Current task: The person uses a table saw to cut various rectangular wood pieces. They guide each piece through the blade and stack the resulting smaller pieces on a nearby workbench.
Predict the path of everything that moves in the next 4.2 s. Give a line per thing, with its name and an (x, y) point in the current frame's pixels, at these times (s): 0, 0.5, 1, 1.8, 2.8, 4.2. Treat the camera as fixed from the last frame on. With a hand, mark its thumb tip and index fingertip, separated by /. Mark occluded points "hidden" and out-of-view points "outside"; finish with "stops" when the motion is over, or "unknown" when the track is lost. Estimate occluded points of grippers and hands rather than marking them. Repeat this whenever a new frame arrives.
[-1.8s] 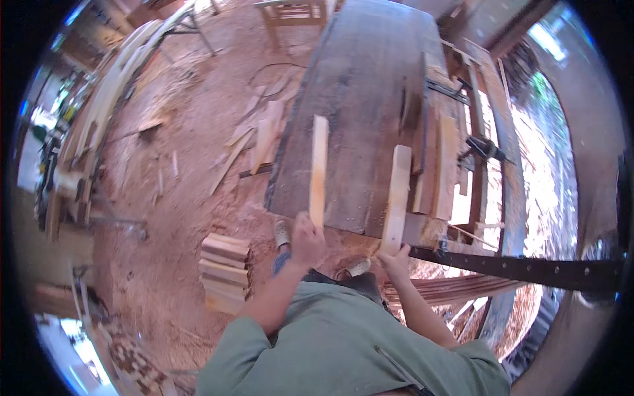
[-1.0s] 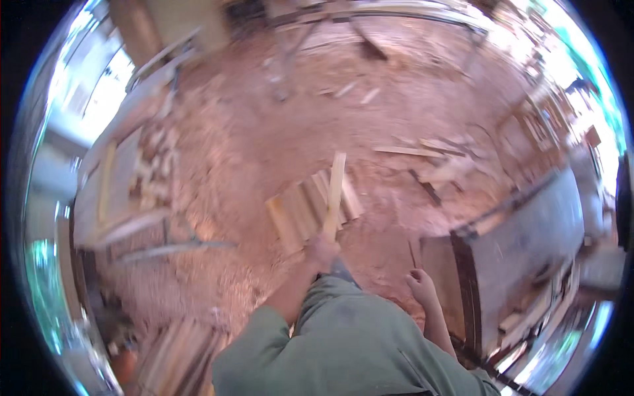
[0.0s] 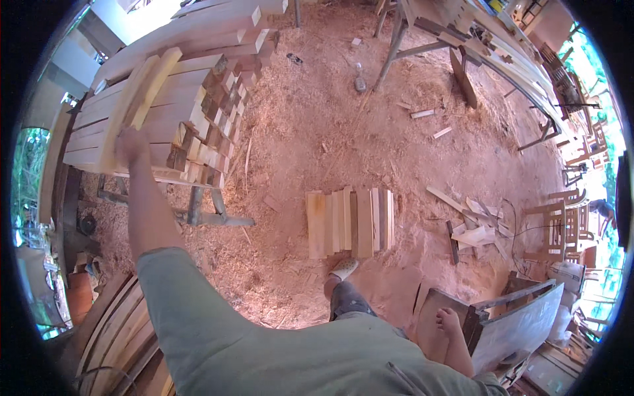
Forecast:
pale squared wood block: (152, 92) (144, 112) hidden hidden hidden hidden
yellowish squared wood block: (485, 386) (485, 386) (485, 386) (492, 388) (482, 379) (497, 372)
left hand: (135, 132)/(132, 134) (271, 200)/(263, 195) (371, 247)/(365, 248) (481, 372)/(474, 377) (463, 376)/(461, 373) (466, 376)/(469, 372)
right hand: (440, 311)/(439, 310) (427, 327)/(428, 325) (468, 381)/(467, 388) outside/(460, 392) (445, 387)/(457, 386) (463, 379)/(473, 377)

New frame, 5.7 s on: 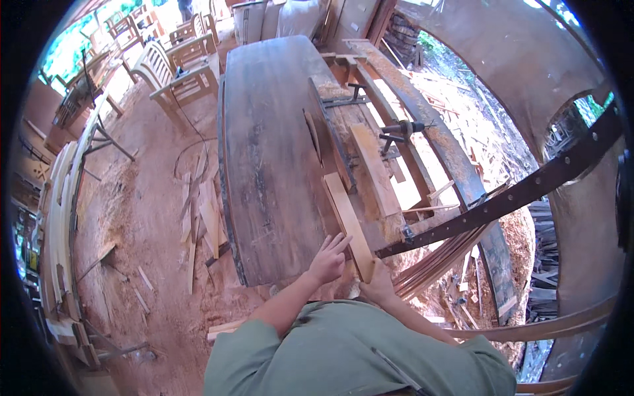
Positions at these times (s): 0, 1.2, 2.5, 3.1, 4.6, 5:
yellowish squared wood block: (349, 226) (346, 212) (337, 187) (334, 170) (348, 223) (311, 254)
left hand: (343, 258)/(339, 261) (353, 239)/(349, 239) (347, 212)/(344, 214) (344, 204)/(344, 207) (335, 274)/(333, 272) (226, 257)/(220, 256)
right hand: (356, 281)/(375, 259) (365, 270)/(363, 241) (362, 239)/(358, 213) (354, 220)/(352, 196) (358, 265)/(364, 261) (330, 289)/(330, 292)

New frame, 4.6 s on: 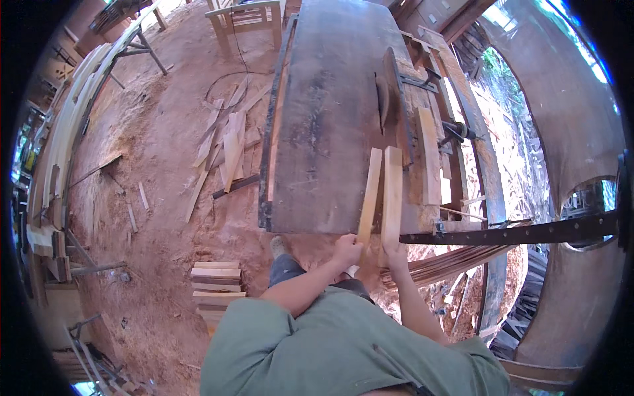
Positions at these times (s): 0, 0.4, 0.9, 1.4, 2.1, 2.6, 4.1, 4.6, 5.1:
yellowish squared wood block: (392, 198) (352, 217) (245, 278) (212, 382) outside outside hidden hidden hidden
pinkish-tan wood block: (429, 155) (429, 155) (429, 155) hidden hidden hidden (387, 197) stops
left hand: (361, 244)/(358, 241) (256, 193)/(250, 190) (263, 286)/(258, 279) (227, 378)/(229, 376) outside outside (385, 234)/(383, 228) (385, 232)/(382, 232) (376, 221)/(373, 232)
right hand: (385, 242)/(389, 240) (355, 258)/(351, 261) (416, 183)/(431, 178) (342, 208)/(354, 194) (292, 262)/(300, 259) (319, 270)/(312, 274) (393, 246)/(382, 243) (383, 253)/(377, 254) (389, 244)/(390, 232)

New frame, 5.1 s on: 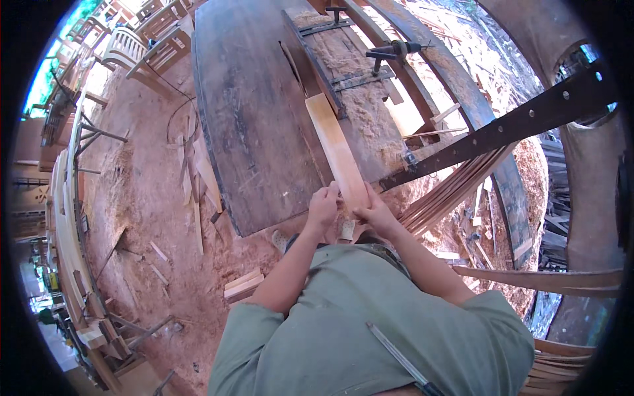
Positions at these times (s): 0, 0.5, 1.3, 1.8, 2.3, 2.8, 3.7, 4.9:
pinkish-tan wood block: (338, 151) (334, 143) (331, 131) (325, 117) (318, 101) (312, 91) (307, 79) (334, 175)
left hand: (335, 184)/(340, 195) (333, 165)/(332, 158) (336, 156)/(337, 160) (329, 140)/(331, 146) (321, 131)/(320, 129) (331, 141)/(333, 137) (323, 122)/(314, 111) (333, 169)/(332, 172)
right hand: (356, 201)/(356, 187) (364, 201)/(358, 172) (364, 189)/(360, 157) (358, 167)/(352, 140) (348, 147)/(342, 119) (345, 135)/(339, 115) (332, 119)/(329, 101) (349, 232)/(355, 197)

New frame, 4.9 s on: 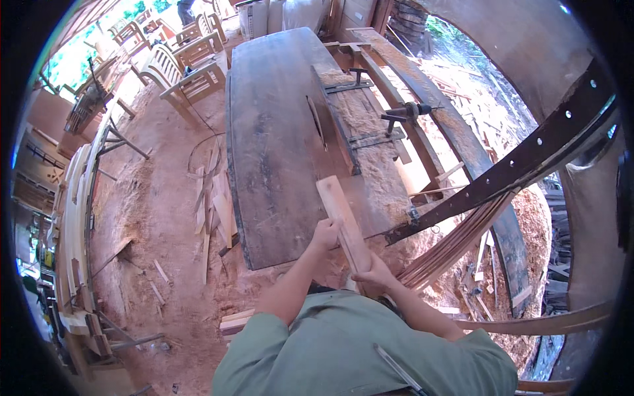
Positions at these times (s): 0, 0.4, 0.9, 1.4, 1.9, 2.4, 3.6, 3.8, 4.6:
pinkish-tan wood block: (344, 224) (348, 202) (346, 196) (343, 184) (338, 171) (335, 158) (333, 151) (336, 161) (353, 217)
left hand: (344, 219)/(343, 221) (350, 216)/(342, 216) (354, 217)/(354, 220) (351, 205)/(351, 208) (347, 190)/(347, 194) (342, 175)/(344, 180) (340, 176)/(343, 177) (346, 189)/(347, 184) (240, 249)/(240, 253)
right hand: (353, 276)/(361, 246) (368, 260)/(372, 229) (374, 251)/(370, 222) (369, 239)/(367, 208) (366, 221)/(363, 193) (359, 204)/(357, 177) (355, 194)/(352, 170) (361, 206)/(357, 189) (364, 263)/(364, 253)

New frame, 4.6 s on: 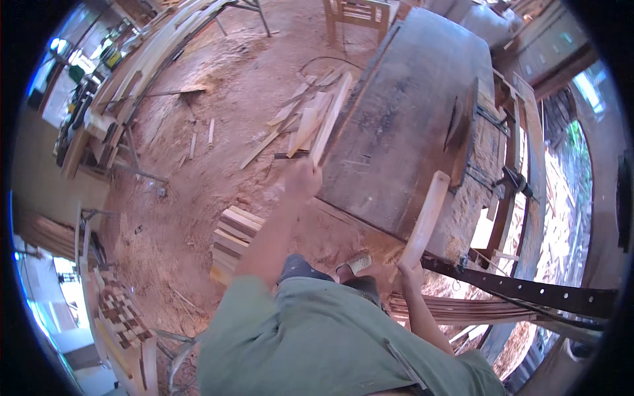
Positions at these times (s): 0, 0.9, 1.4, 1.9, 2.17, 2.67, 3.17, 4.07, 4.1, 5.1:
pinkish-tan wood block: (425, 222) (149, 294) (105, 335) (112, 337) (110, 335) hidden hidden hidden hidden hidden
thin pinkish wood strip: (332, 119) (299, 143) stops
reddish-brown wood piece: hidden hidden hidden hidden hidden (234, 254) (234, 254) (236, 259) (238, 259) (216, 247)
left hand: (315, 167)/(311, 171) (170, 303)/(160, 299) (119, 342)/(116, 345) (120, 346)/(122, 353) (140, 329)/(135, 332) (251, 285)/(255, 289) (245, 258)/(245, 264) (247, 270)/(253, 272) (250, 266)/(255, 270) (237, 275)/(237, 273)
right hand: (399, 264)/(403, 257) (264, 281)/(272, 271) (287, 252)/(292, 252) (286, 255)/(293, 253) (280, 254)/(290, 251) (262, 254)/(265, 252) (254, 251)/(258, 243) (256, 252)/(259, 245) (257, 252)/(260, 245) (256, 242)/(260, 241)

